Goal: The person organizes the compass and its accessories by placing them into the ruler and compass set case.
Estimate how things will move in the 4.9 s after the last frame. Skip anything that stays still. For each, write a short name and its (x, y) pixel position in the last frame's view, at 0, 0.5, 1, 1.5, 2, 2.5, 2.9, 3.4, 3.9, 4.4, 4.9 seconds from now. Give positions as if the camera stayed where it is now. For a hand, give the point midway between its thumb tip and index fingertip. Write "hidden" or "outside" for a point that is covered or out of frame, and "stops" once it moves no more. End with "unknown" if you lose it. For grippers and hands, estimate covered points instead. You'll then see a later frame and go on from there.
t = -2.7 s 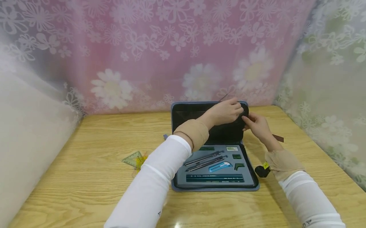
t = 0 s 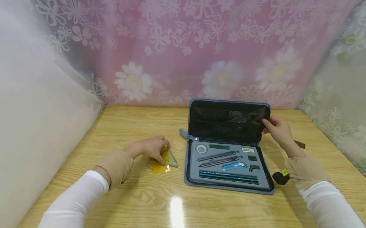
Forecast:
yellow stencil template: (161, 163) (159, 161) (166, 143) (206, 113) (209, 115) (208, 116) hidden hidden hidden hidden hidden
long green 30-60 set square: hidden (152, 153) (152, 153) (152, 153) (152, 153) (152, 153) (152, 153) (152, 153) (150, 152) (144, 154) (144, 152)
left hand: (172, 155) (167, 153) (170, 132) (200, 109) (204, 113) (202, 114) (197, 114) (181, 121) (158, 149) (153, 153) (165, 145)

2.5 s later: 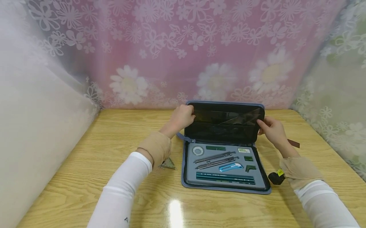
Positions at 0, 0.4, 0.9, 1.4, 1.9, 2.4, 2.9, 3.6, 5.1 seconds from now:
clear straight ruler: (151, 162) (151, 162) (151, 162) (151, 162) (151, 162) (150, 158) (150, 159) (147, 158) (212, 117)
long green 30-60 set square: (148, 156) (148, 156) (148, 156) (146, 155) (140, 157) stops
left hand: (197, 116) (193, 116) (177, 123) (155, 152) (149, 156) (162, 147) (164, 151) (157, 143) (202, 115)

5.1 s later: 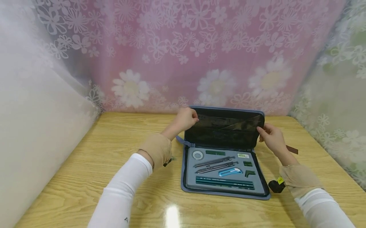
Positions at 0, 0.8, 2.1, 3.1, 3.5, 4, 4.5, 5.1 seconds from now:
long green 30-60 set square: (141, 159) (141, 159) (141, 159) (141, 159) (141, 159) (146, 159) (103, 167) (104, 168)
green 45-degree set square: hidden hidden (164, 155) (164, 155) (164, 154) (165, 154) outside outside
left hand: (202, 120) (197, 122) (167, 155) (166, 153) (167, 152) (167, 153) (167, 153) (158, 147)

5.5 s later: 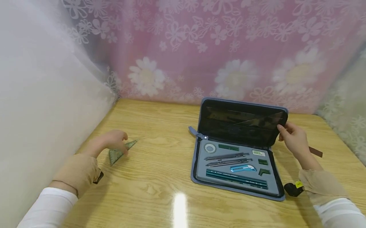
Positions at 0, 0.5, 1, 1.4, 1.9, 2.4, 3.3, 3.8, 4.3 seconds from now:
long green 30-60 set square: (119, 153) (121, 150) (123, 150) (129, 149) (132, 149) (135, 149) (206, 112) (232, 116) (234, 116)
left hand: (134, 146) (117, 156) (123, 153) (128, 154) (134, 150) (134, 150) (202, 109) (226, 112) (225, 119)

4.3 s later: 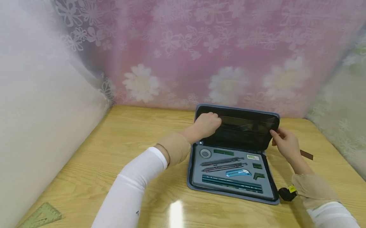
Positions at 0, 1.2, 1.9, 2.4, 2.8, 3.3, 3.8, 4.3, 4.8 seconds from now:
green 45-degree set square: (45, 215) hidden hidden (109, 172) (124, 153) (127, 157) (133, 158) stops

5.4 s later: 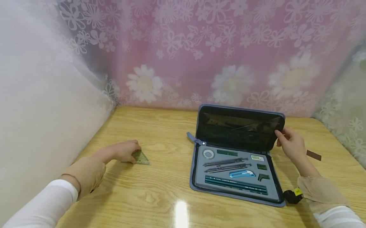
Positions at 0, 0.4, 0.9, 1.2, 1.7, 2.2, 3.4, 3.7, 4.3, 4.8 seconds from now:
green 45-degree set square: (140, 158) (139, 158) (145, 156) (147, 155) (148, 155) (148, 156) (158, 153) stops
left hand: (143, 157) (144, 155) (147, 153) (149, 153) (149, 155) (150, 154) (160, 150) (160, 150) (161, 153) (162, 153)

